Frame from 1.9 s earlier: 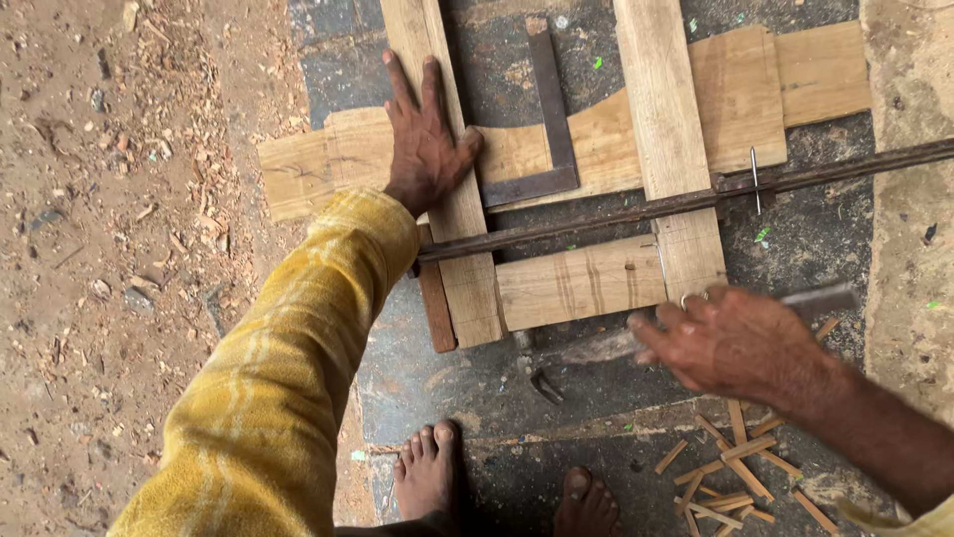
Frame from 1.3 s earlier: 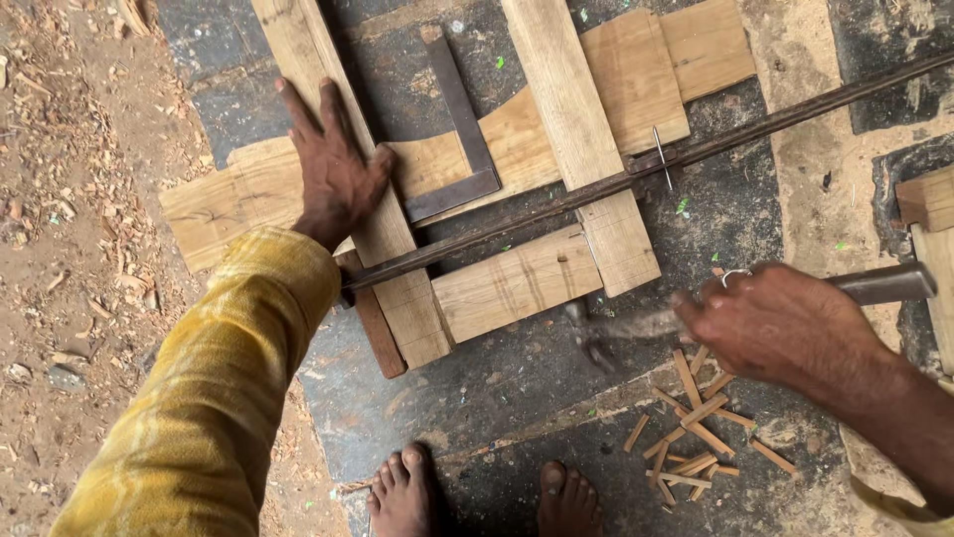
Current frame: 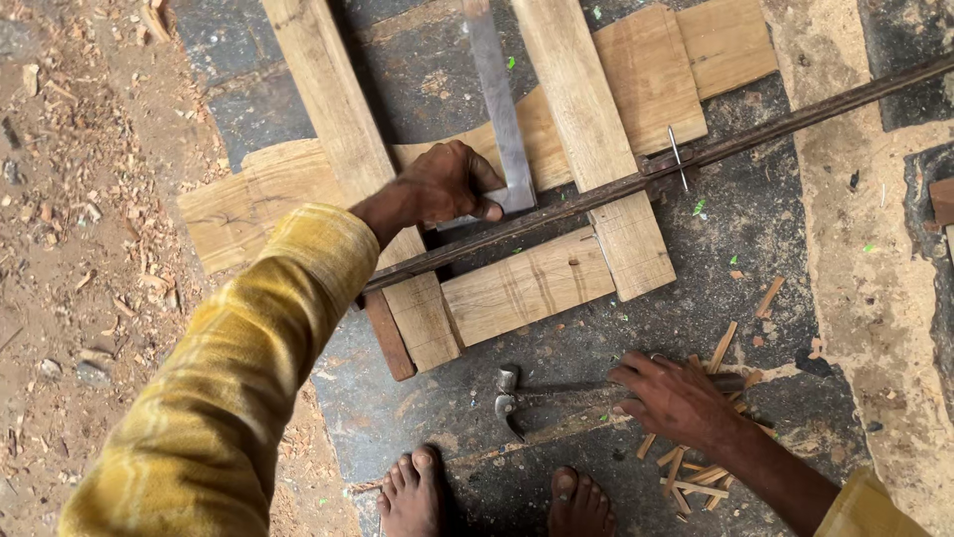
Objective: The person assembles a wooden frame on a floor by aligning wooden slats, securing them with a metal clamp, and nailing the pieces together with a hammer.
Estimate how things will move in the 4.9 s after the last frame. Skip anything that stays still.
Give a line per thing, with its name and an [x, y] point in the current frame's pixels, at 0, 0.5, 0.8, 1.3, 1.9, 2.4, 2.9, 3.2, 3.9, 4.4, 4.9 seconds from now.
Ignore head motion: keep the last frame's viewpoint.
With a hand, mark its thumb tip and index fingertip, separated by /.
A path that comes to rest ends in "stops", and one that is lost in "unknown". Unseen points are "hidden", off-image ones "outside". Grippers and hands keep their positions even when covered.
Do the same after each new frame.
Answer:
metal try square: [504, 119] [532, 150] [538, 153] [551, 162] [553, 161] [549, 159] [544, 149] [474, 84] [487, 405] [416, 440] [435, 409]
left hand: [496, 218]/[498, 202] [499, 220]/[543, 210] [499, 227]/[546, 217] [508, 227]/[547, 220] [516, 225]/[550, 214] [516, 226]/[548, 213] [509, 213]/[539, 203] [454, 152]/[475, 135] [439, 489]/[428, 424] [385, 502]/[368, 459] [396, 462]/[392, 418]
right hand: [622, 412]/[616, 377] [622, 410]/[616, 376] [619, 401]/[613, 374] [572, 317]/[556, 324] [595, 306]/[560, 305] [598, 319]/[562, 308] [588, 363]/[589, 355] [668, 264]/[677, 259] [636, 218]/[645, 216] [635, 215]/[652, 208] [653, 238]/[676, 225]

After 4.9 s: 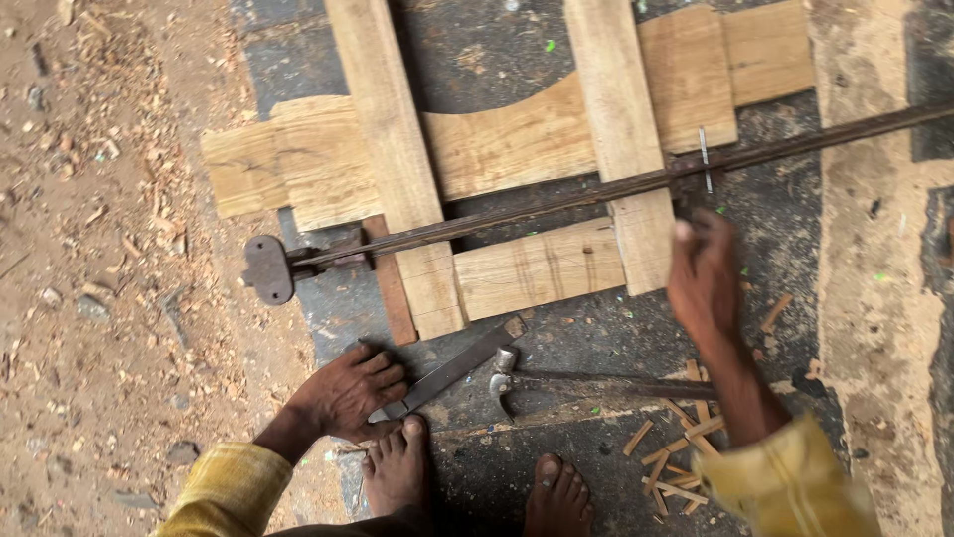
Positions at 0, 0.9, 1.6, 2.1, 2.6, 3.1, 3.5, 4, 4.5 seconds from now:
claw hammer: [604, 385] [563, 349] [552, 360] [600, 383] [633, 382] stops
metal try square: [441, 379] [414, 390] [420, 380] [384, 426] [428, 27] [564, 124] [574, 127] stops
left hand: [399, 426]/[397, 383] [316, 344]/[304, 329] [358, 378]/[361, 344] [287, 435]/[303, 424] [460, 141]/[450, 142] [539, 195]/[550, 190] [543, 203]/[556, 210] stops
right hand: [682, 230]/[704, 221] [561, 346]/[540, 333] [554, 363]/[518, 346] [591, 399]/[576, 369] [626, 402]/[619, 373] [631, 404]/[614, 369] [626, 405]/[610, 368] [624, 409]/[602, 372] [624, 410]/[602, 371]

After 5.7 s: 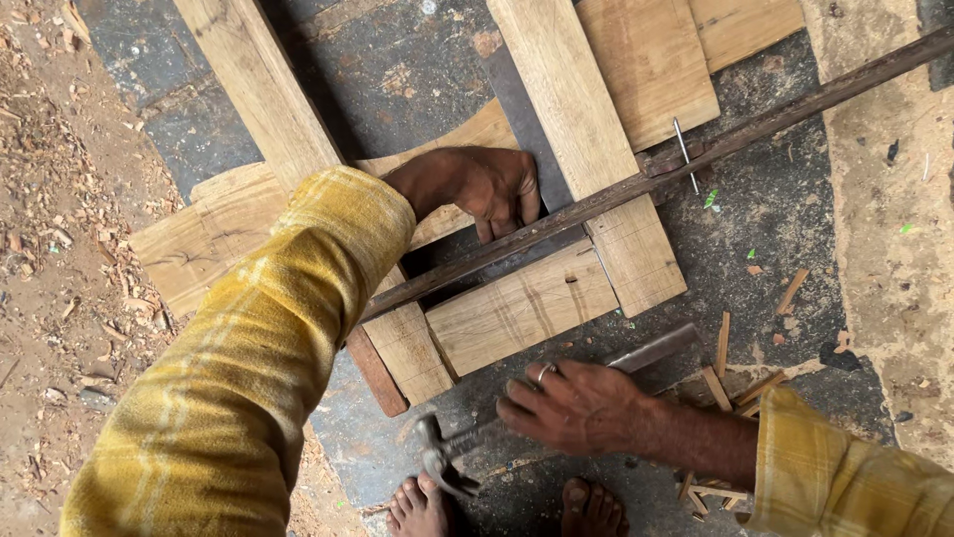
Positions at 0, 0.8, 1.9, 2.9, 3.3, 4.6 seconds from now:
claw hammer: [544, 400] [541, 416] [554, 401] [563, 383] [566, 389] [581, 388]
right hand: [531, 426]/[509, 401] [527, 436]/[501, 413] [528, 424]/[505, 398] [547, 411]/[518, 387] [548, 412]/[524, 382] [563, 419]/[539, 384]

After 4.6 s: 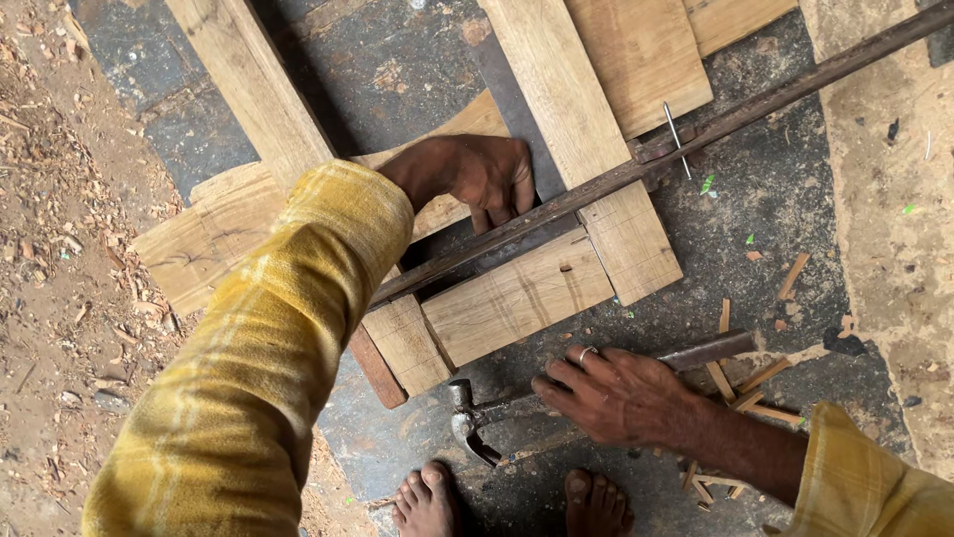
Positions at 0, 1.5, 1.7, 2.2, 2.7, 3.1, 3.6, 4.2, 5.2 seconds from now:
claw hammer: [584, 382] [594, 388] [593, 388] [597, 385] [597, 384] [592, 379] [559, 378] [612, 392] [617, 420]
metal try square: [528, 134] [520, 141] [528, 139] [520, 135] [524, 132] [524, 129] [525, 130] [482, 128] [807, 344]
left hand: [504, 229]/[521, 229] [502, 240]/[515, 238] [507, 235]/[522, 234] [496, 234]/[514, 232] [500, 229]/[520, 229] [502, 228]/[518, 227] [504, 226]/[524, 226] [473, 211]/[476, 204] [346, 436]/[354, 424]
right hand: [566, 413]/[542, 378] [578, 415]/[551, 378] [577, 411]/[551, 376] [586, 408]/[558, 373] [583, 404]/[554, 373] [578, 402]/[549, 368] [546, 399]/[516, 377] [603, 417]/[569, 391] [912, 285]/[881, 290]

